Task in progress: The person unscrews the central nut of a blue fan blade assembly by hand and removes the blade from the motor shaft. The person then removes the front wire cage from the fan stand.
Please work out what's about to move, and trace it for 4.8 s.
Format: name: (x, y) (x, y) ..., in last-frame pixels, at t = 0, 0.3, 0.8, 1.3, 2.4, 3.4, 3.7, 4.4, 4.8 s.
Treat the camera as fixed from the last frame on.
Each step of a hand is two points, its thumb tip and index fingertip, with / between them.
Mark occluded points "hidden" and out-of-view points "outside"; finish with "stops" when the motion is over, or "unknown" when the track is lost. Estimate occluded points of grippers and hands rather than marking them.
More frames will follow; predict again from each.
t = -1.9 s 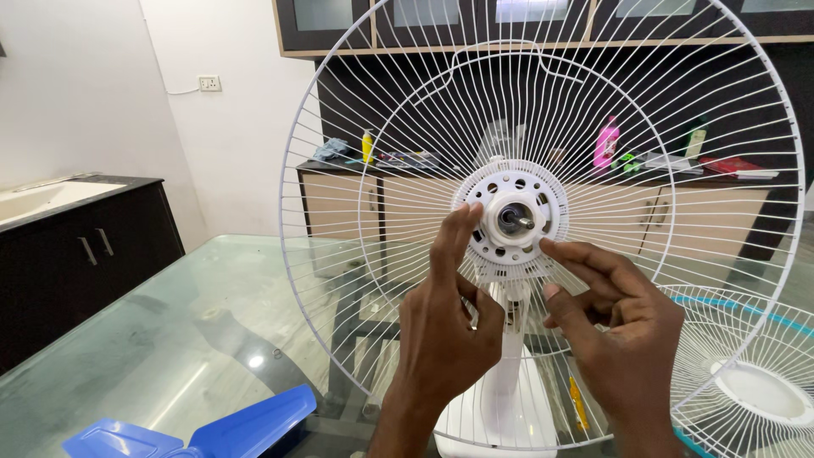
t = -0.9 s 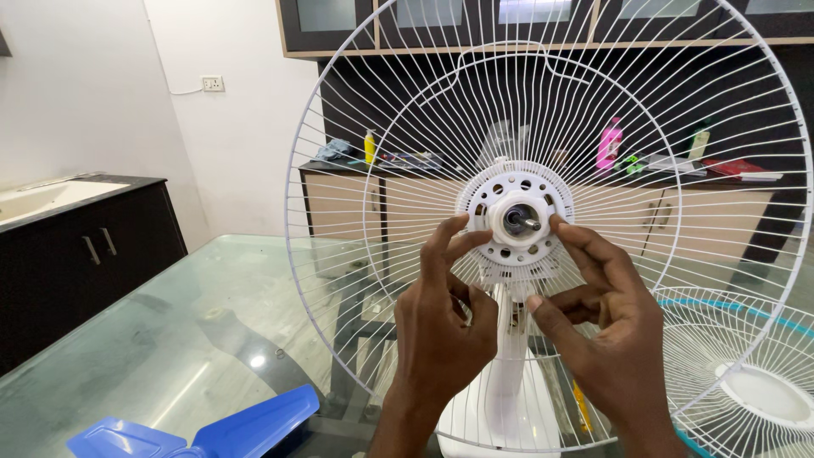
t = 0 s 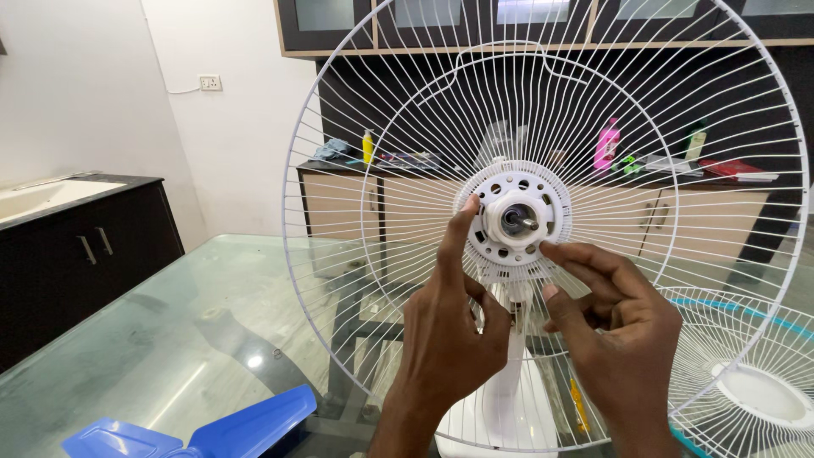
left hand: (494, 302)/(456, 206) (492, 299)/(463, 213) (499, 304)/(466, 211) (494, 304)/(454, 210) (497, 303)/(464, 212) (500, 305)/(467, 209) (491, 301)/(460, 213) (488, 294)/(457, 214) (495, 297)/(466, 221)
right hand: (547, 292)/(563, 251) (537, 299)/(561, 244) (545, 292)/(565, 248) (548, 292)/(573, 245) (526, 301)/(570, 227) (544, 294)/(564, 249) (539, 298)/(573, 234) stops

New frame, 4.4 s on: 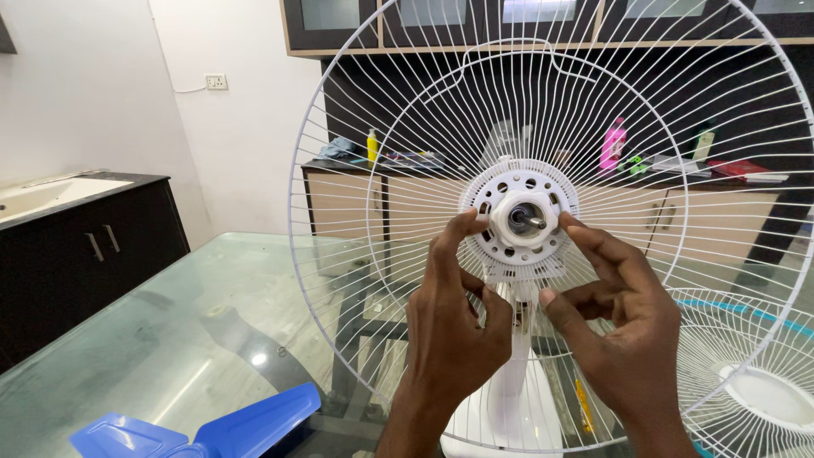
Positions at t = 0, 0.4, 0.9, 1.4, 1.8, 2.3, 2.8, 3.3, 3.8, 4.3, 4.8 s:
left hand: (491, 292)/(461, 212) (498, 295)/(470, 218) (500, 301)/(475, 217) (506, 301)/(466, 206) (491, 296)/(465, 216) (493, 295)/(462, 210) (500, 299)/(471, 203) (490, 296)/(456, 208) (487, 291)/(458, 211) (493, 295)/(482, 210) (486, 288)/(467, 209)
right hand: (546, 295)/(577, 239) (542, 300)/(575, 236) (544, 298)/(577, 239) (551, 299)/(580, 249) (531, 310)/(573, 229) (538, 300)/(580, 237) (547, 294)/(576, 248) (557, 291)/(600, 239) (544, 299)/(589, 234) (557, 289)/(569, 251) (558, 290)/(574, 240)

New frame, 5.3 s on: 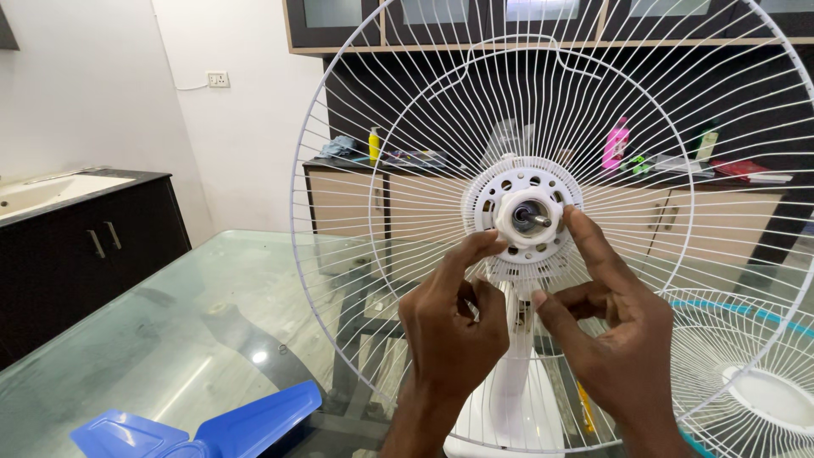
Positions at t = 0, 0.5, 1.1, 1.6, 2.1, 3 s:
left hand: (485, 280)/(486, 227) (490, 287)/(483, 227) (502, 293)/(484, 215) (508, 296)/(488, 214) (504, 296)/(476, 217) (499, 295)/(470, 214)
right hand: (541, 299)/(578, 217) (543, 297)/(576, 225) (547, 297)/(574, 232) (557, 287)/(574, 241) (569, 281)/(587, 238) (557, 289)/(578, 237)

